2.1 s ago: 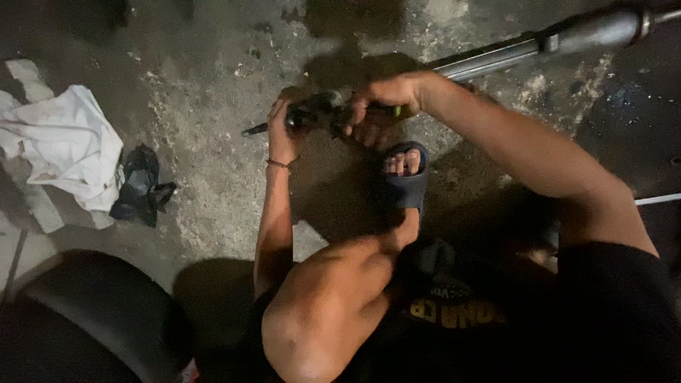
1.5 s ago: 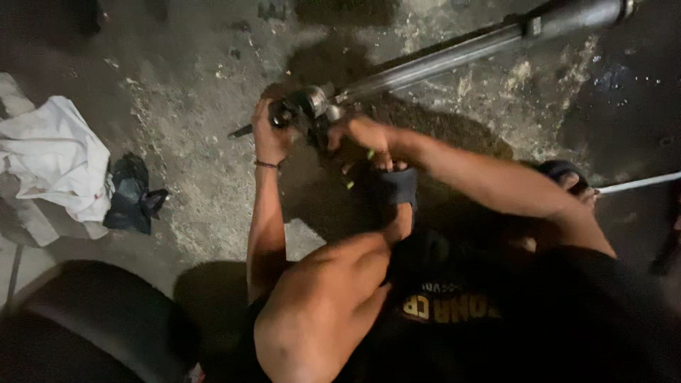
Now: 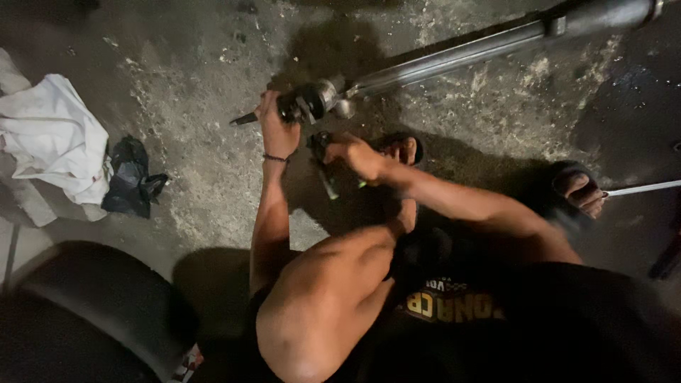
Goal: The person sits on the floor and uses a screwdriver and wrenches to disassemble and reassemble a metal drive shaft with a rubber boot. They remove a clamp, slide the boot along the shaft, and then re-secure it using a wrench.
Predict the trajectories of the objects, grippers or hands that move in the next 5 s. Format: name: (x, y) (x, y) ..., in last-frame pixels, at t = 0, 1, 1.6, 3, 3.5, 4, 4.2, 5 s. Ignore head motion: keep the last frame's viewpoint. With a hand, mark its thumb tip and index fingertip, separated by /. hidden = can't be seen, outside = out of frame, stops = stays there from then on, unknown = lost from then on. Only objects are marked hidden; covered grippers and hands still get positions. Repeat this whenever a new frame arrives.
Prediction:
metal drive shaft assembly: (428, 67) (430, 58) (430, 60) (421, 60) (454, 45) (441, 52) (437, 55) (413, 68)
pliers with green-tipped black handles: (322, 154) (310, 156) (331, 125) (354, 156) (350, 57) (316, 53) (311, 62) (340, 103)
left hand: (309, 136)/(296, 124) (300, 110)/(296, 97) (300, 103)/(293, 94) (299, 103)/(285, 87) (302, 103)/(289, 86) (302, 102)/(283, 83) (303, 102)/(290, 90) (302, 100)/(296, 94)
right hand: (337, 157)/(328, 157) (315, 152)/(305, 150) (329, 130)/(325, 141) (368, 173)/(365, 159) (383, 87)/(361, 59) (358, 84)/(338, 80) (365, 85)/(354, 75) (342, 116)/(343, 89)

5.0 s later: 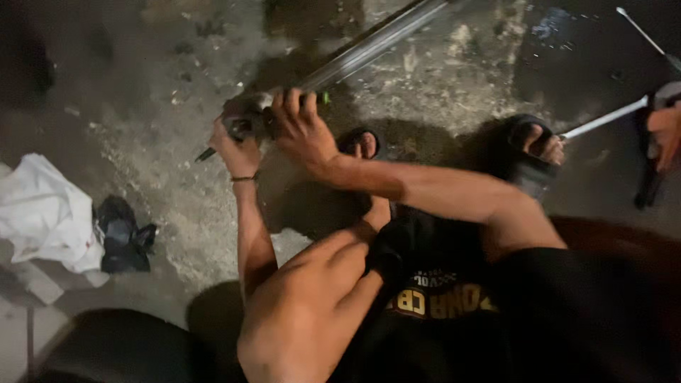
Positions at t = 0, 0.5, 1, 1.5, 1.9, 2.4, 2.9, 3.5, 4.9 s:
pliers with green-tipped black handles: (279, 115) (239, 72) (241, 72) (268, 95) (254, 90) (278, 131) (287, 146) (280, 135) (286, 131)
left hand: (247, 119)/(241, 115) (247, 115)/(236, 107) (249, 118)/(235, 108) (245, 112)/(233, 108) (246, 117)/(233, 109) (249, 123)/(229, 112) (252, 117)/(232, 109) (247, 122)/(236, 114) (351, 282)/(349, 262)
right hand: (285, 127)/(278, 101) (283, 101)/(240, 91) (265, 89)/(264, 87) (274, 114)/(275, 102) (301, 123)/(270, 103) (303, 154)/(294, 139) (301, 146)/(289, 165) (279, 133)/(280, 157) (282, 131)/(292, 153)

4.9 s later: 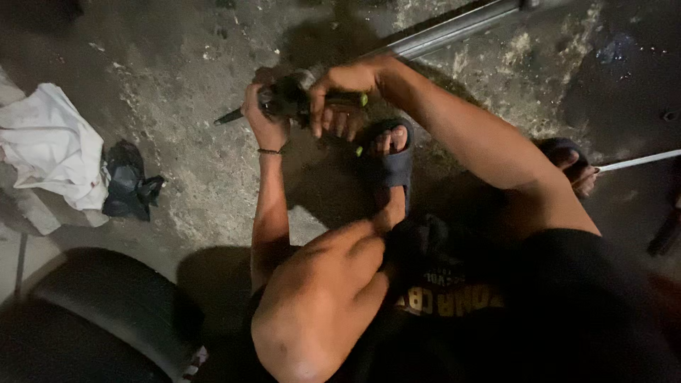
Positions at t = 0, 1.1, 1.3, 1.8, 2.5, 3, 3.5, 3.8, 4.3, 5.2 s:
metal drive shaft assembly: (406, 48) (416, 46) (417, 41) (439, 37) (445, 46) (444, 40) (445, 45) (458, 44) (447, 47) (457, 47)
pliers with green-tipped black handles: (317, 110) (315, 150) (302, 154) (292, 142) (292, 145) (281, 136) (294, 141) (280, 144) (288, 128) (285, 134)
left hand: (375, 274)/(374, 254) (392, 266)/(388, 231) (392, 270)/(390, 231) (406, 273)/(406, 231) (410, 271)/(408, 234) (410, 275)/(406, 239) (400, 276)/(401, 247) (402, 282)/(411, 250) (412, 281)/(409, 249) (410, 287)/(414, 262)
right hand: (314, 108)/(318, 133) (322, 147)/(317, 157) (307, 151)/(301, 158) (299, 161)/(292, 174) (291, 151)/(281, 136) (289, 149)/(284, 146) (290, 151)/(286, 154) (277, 157)/(272, 125) (288, 129)/(283, 128) (284, 133)/(276, 127)

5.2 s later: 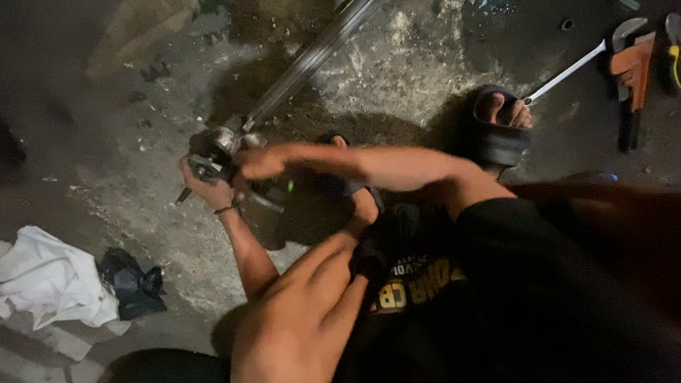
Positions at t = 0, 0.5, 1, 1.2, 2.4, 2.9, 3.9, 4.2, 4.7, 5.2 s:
metal drive shaft assembly: (302, 66) (309, 66) (312, 63) (312, 71) (295, 71) (270, 80) (256, 86) stops
pliers with green-tipped black handles: (243, 181) (245, 187) (242, 182) (245, 177) (259, 199) (284, 171) (265, 155) stops
left hand: (350, 289)/(352, 263) (351, 287)/(351, 263) (348, 287)/(348, 261) (350, 288)/(350, 262) (352, 278)/(344, 237) (337, 282)/(327, 244) (324, 286)/(317, 267) (324, 285)/(317, 267) (328, 284)/(319, 264) (326, 286)/(319, 256)
right hand: (240, 180)/(232, 178) (237, 185)/(230, 182) (237, 189)/(231, 184) (234, 174)/(231, 174) (272, 213)/(265, 205) (300, 184)/(280, 151) (300, 156)/(273, 132) (297, 156)/(263, 135) (293, 160)/(253, 140) (280, 145)/(259, 146)

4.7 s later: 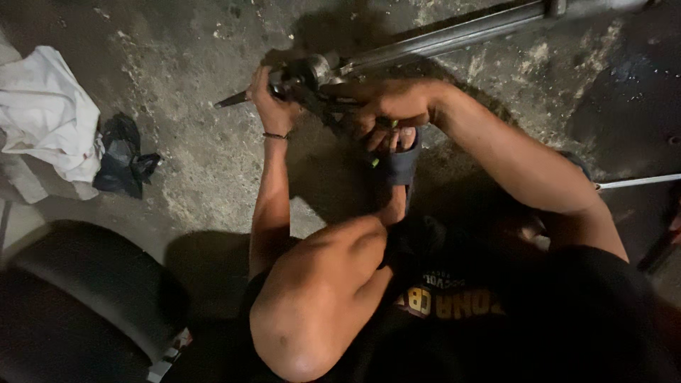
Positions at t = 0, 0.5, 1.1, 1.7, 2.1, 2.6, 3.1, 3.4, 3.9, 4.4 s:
metal drive shaft assembly: (430, 45) (427, 46) (430, 45) (427, 44) (430, 44) (433, 46) (435, 44) (439, 39) (406, 39) (413, 35)
pliers with green-tipped black handles: (334, 113) (329, 107) (329, 105) (318, 118) (306, 125) (324, 114) (326, 109) (324, 116) (308, 112) (313, 122)
left hand: (386, 271)/(381, 248) (384, 272)/(387, 240) (386, 270)/(385, 242) (385, 271)/(385, 243) (386, 272)/(386, 241) (388, 272)/(392, 238) (386, 268)/(390, 247) (379, 270)/(377, 242) (275, 82)/(266, 69) (292, 85)/(270, 75)
right hand: (362, 130)/(328, 90) (350, 107)/(326, 98) (337, 97)/(335, 111) (329, 122)/(308, 78) (313, 144)/(300, 79) (327, 114)/(301, 82) (334, 115)/(313, 93) (331, 125)/(301, 74) (314, 118)/(284, 68) (319, 134)/(287, 85)

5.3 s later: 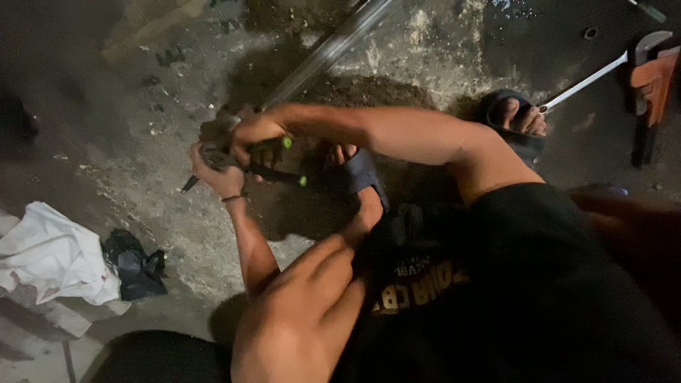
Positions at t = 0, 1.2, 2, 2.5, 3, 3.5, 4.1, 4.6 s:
pliers with green-tipped black handles: (255, 162) (249, 179) (255, 179) (258, 165) (260, 182) (258, 172) (256, 169) (255, 177)
right hand: (243, 162)/(226, 158) (242, 183)/(212, 141) (248, 179)/(216, 137) (247, 159)/(212, 143) (252, 190)/(210, 143) (248, 163)/(220, 150) (247, 157)/(208, 129) (244, 179)/(200, 140)

